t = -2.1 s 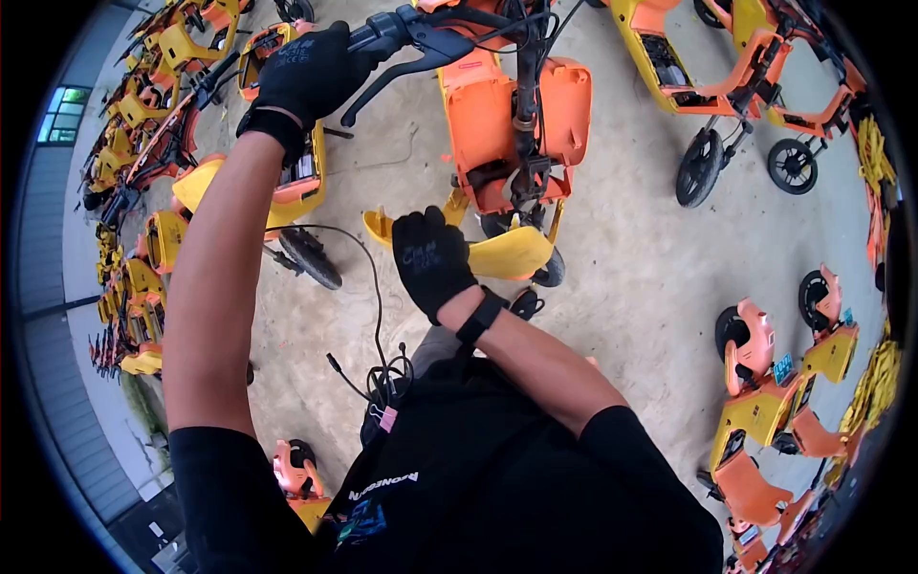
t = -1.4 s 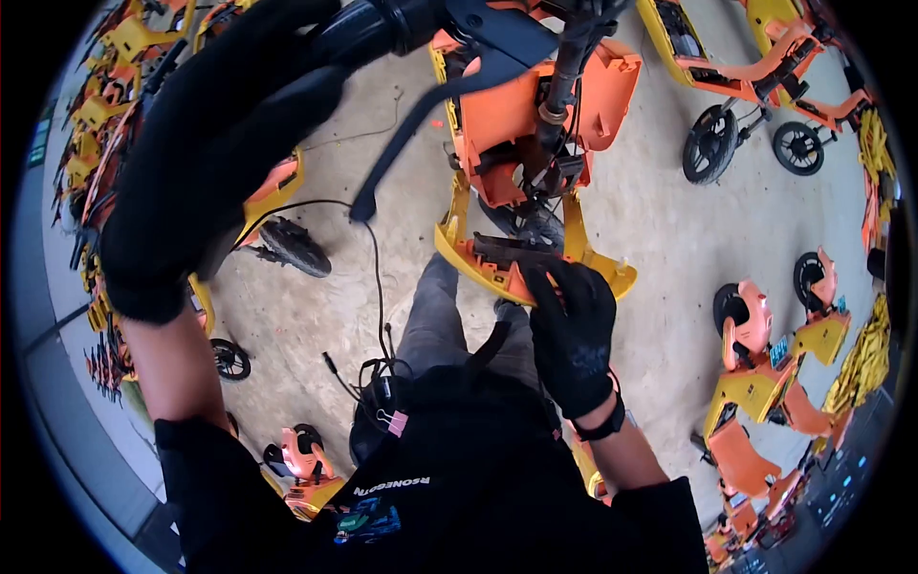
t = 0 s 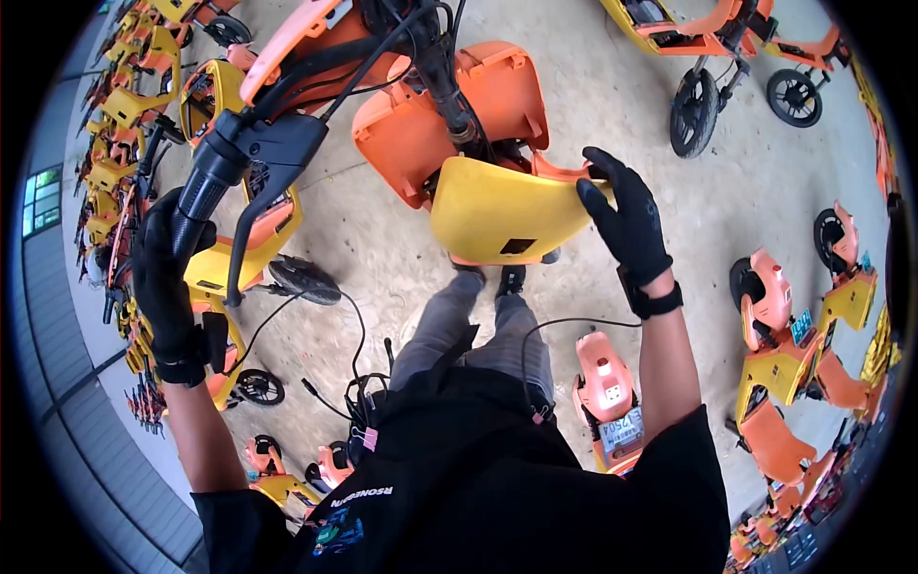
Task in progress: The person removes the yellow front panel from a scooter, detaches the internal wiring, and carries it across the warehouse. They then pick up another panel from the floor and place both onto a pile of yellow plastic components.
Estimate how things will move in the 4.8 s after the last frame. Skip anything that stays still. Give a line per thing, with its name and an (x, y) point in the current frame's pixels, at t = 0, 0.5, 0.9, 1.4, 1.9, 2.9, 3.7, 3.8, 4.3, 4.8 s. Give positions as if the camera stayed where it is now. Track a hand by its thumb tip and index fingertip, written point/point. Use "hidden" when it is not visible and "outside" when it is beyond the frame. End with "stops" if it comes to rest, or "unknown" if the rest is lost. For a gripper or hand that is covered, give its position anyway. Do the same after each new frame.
yellow scooter front panel: (509, 215) (477, 234) (503, 242) (534, 233) (526, 205) (449, 265) (468, 235) (484, 229) (485, 225) (474, 265)
left hand: (156, 225)/(177, 196) (227, 251)/(236, 230) (478, 253)/(476, 200) (491, 198)/(480, 186) (501, 184)/(466, 148) (408, 276)/(364, 248) (421, 200)/(434, 201) (443, 188)/(453, 191) (442, 202)/(454, 206) (448, 226)/(456, 223)
right hand: (584, 185)/(594, 150) (561, 214)/(563, 196) (566, 232)/(559, 216) (500, 186)/(487, 191) (540, 181)/(531, 188) (495, 243)/(474, 193) (506, 254)/(496, 196) (503, 253)/(503, 201) (534, 212)/(530, 158) (468, 274)/(453, 201)

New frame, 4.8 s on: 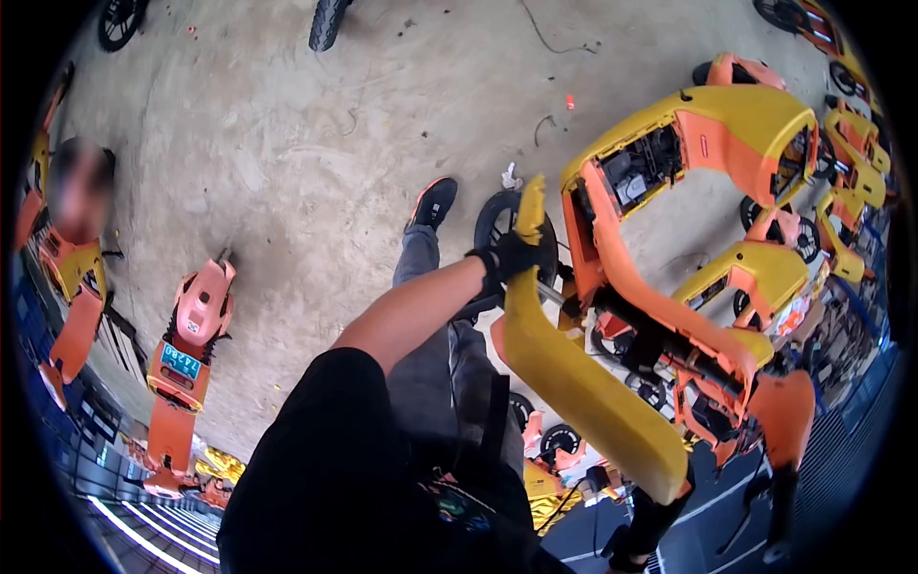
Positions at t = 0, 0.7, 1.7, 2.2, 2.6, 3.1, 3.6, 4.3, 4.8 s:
yellow scooter front panel: (585, 390) (573, 499) (554, 498) (609, 478) (651, 526) (763, 535) (824, 447) (797, 474) (800, 452)
left hand: (548, 251)/(545, 249) (479, 276)/(494, 263) (417, 459)/(431, 450) (412, 473)/(424, 461) (397, 462)/(399, 446) (678, 550)/(704, 527) (782, 515)/(789, 501) (793, 518)/(803, 504) (735, 510)/(749, 491)
right hand: (640, 476)/(683, 458) (599, 529)/(633, 523) (565, 500)/(590, 499) (639, 506)/(660, 495) (681, 572)/(703, 559) unknown

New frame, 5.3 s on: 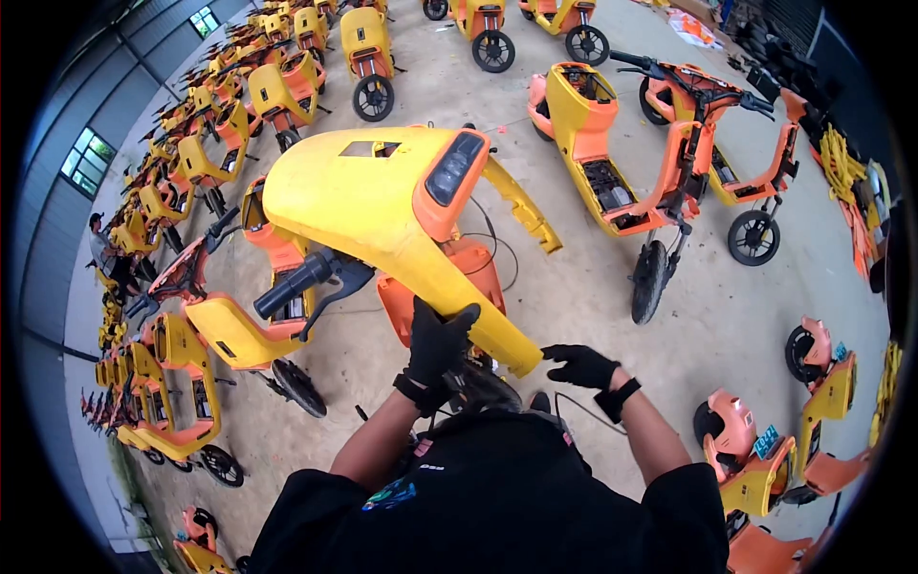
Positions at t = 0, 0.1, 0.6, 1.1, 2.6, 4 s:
black headlight wire: (488, 227) (488, 227) (484, 225) (499, 245) (505, 233) (495, 234)
left hand: (474, 308)/(453, 286) (472, 311)/(451, 290) (470, 299)/(461, 286) (459, 301)/(457, 296) (497, 232)/(484, 237) (474, 237)/(468, 237)
right hand: (552, 363)/(545, 346) (566, 328)/(560, 314) (493, 231)/(486, 225) (503, 256)/(485, 253) (510, 250)/(495, 248) (495, 247)/(495, 238)

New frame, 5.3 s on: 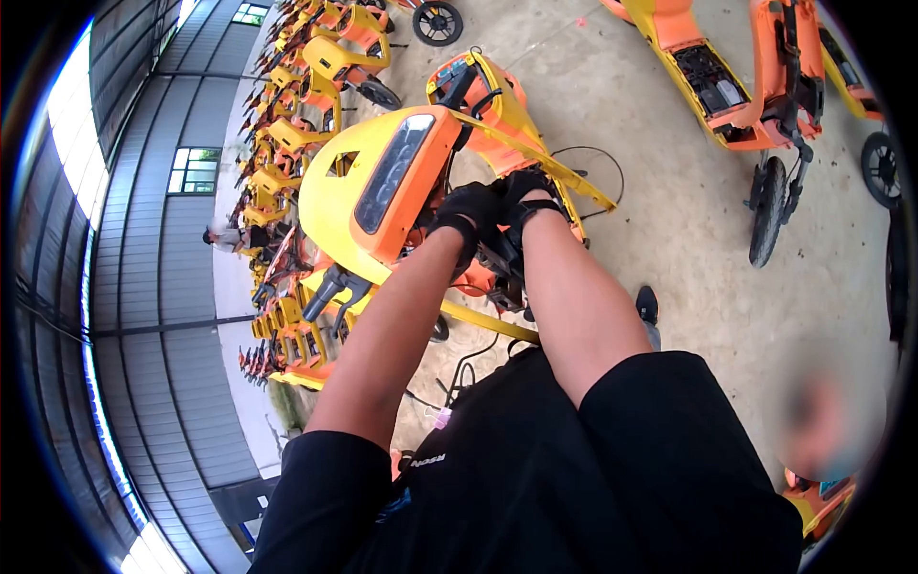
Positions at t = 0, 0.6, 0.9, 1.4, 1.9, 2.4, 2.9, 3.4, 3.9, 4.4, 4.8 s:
yellow scooter front panel: (370, 187) (370, 187) (370, 187) (370, 187) (370, 187) (373, 191) (359, 211) (332, 258) (281, 277) (301, 458) (615, 508)
black headlight wire: (501, 188) (489, 191) (485, 189) (485, 191) (496, 195) (447, 181) hidden hidden hidden hidden hidden
left hand: (502, 209)/(497, 201) (487, 223)/(486, 208) (483, 229)/(481, 211) (492, 224)/(485, 216) (491, 216)/(490, 213) (496, 239)/(496, 203) (373, 301)/(382, 290) (380, 275)/(390, 266) (329, 266)/(340, 238) (513, 427)/(536, 385) (663, 417)/(666, 387)
right hand: (497, 199)/(505, 188) (489, 221)/(496, 196) (484, 202)/(489, 193) (482, 190)/(490, 192) (524, 175)/(515, 184) (480, 324)/(478, 298) (474, 314)/(466, 296) (468, 305)/(465, 296) (436, 285)/(447, 264) (612, 375)/(624, 352) (795, 473)/(795, 436)

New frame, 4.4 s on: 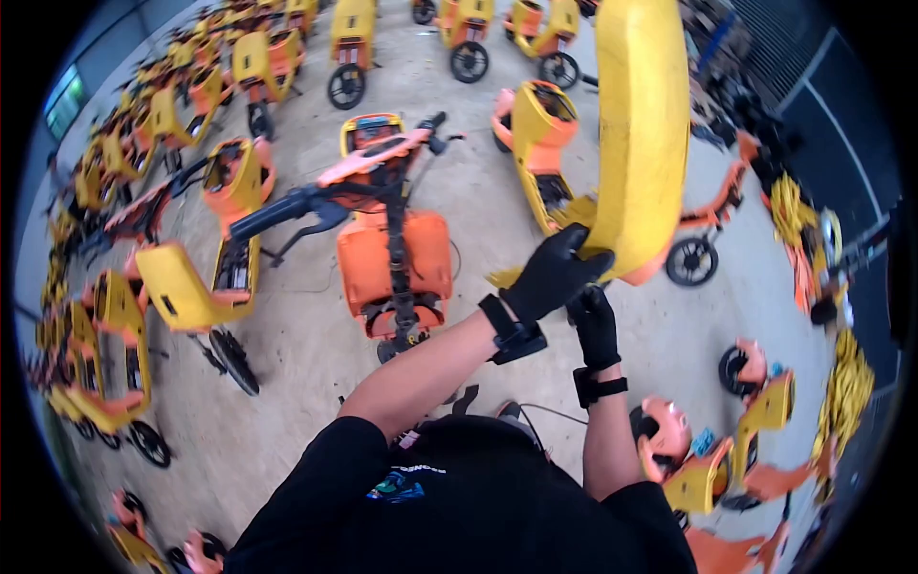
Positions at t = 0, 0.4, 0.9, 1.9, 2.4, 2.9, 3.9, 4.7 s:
yellow scooter front panel: (638, 158) (590, 363) (570, 395) (495, 443) (469, 483) (382, 487) (388, 475) (388, 475)
left hand: (607, 252)/(603, 236) (593, 357)/(588, 336) (565, 401)/(560, 385) (212, 477)/(217, 474) (171, 412)/(177, 412) (140, 398)/(143, 400) (87, 243)/(80, 231) (101, 237)/(103, 231)
right hand: (577, 300)/(578, 287) (695, 369)/(676, 363) (647, 398)/(666, 363) (499, 499)/(501, 487) (435, 496)/(443, 489) (338, 498)/(349, 500) (259, 331)/(268, 322) (157, 260)/(156, 243)

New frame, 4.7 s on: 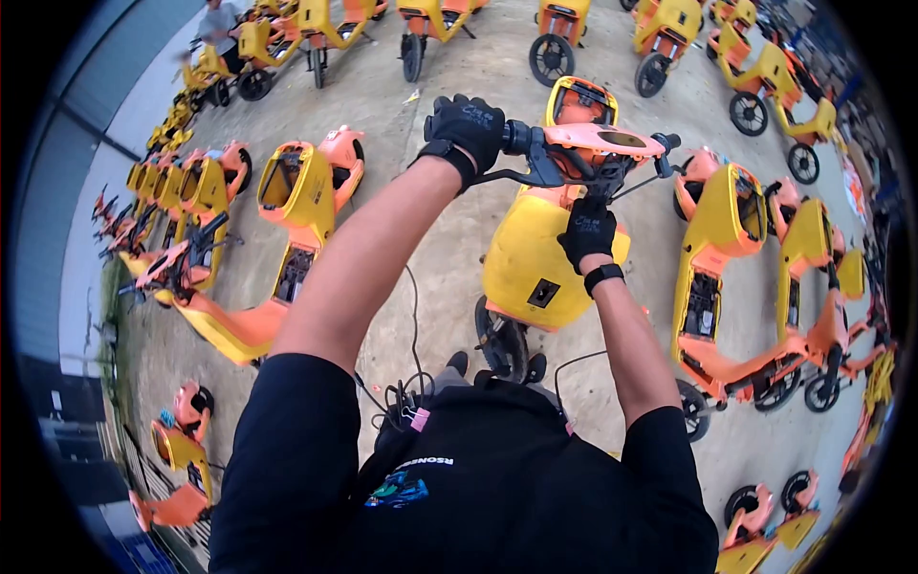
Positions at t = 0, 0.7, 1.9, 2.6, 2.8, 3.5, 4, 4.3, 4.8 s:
yellow scooter front panel: (534, 261) (518, 310) (544, 384) (632, 390) (679, 366) (650, 147) (600, 104) (589, 89) (588, 99)
black headlight wire: hidden hidden (538, 331) (538, 331) (552, 320) (603, 278) (633, 251) (639, 222) (626, 220)
left hand: (486, 135)/(488, 125) (535, 139)/(509, 127) (516, 125)/(502, 121) (515, 134)/(520, 111) (517, 123)/(521, 93) (578, 129)/(590, 131) (563, 76)/(569, 85) (544, 71)/(546, 74) (573, 80)/(547, 86)
right hand: (568, 229)/(580, 205) (543, 291)/(549, 254) (553, 414)/(569, 394) (731, 521)/(813, 437) unknown

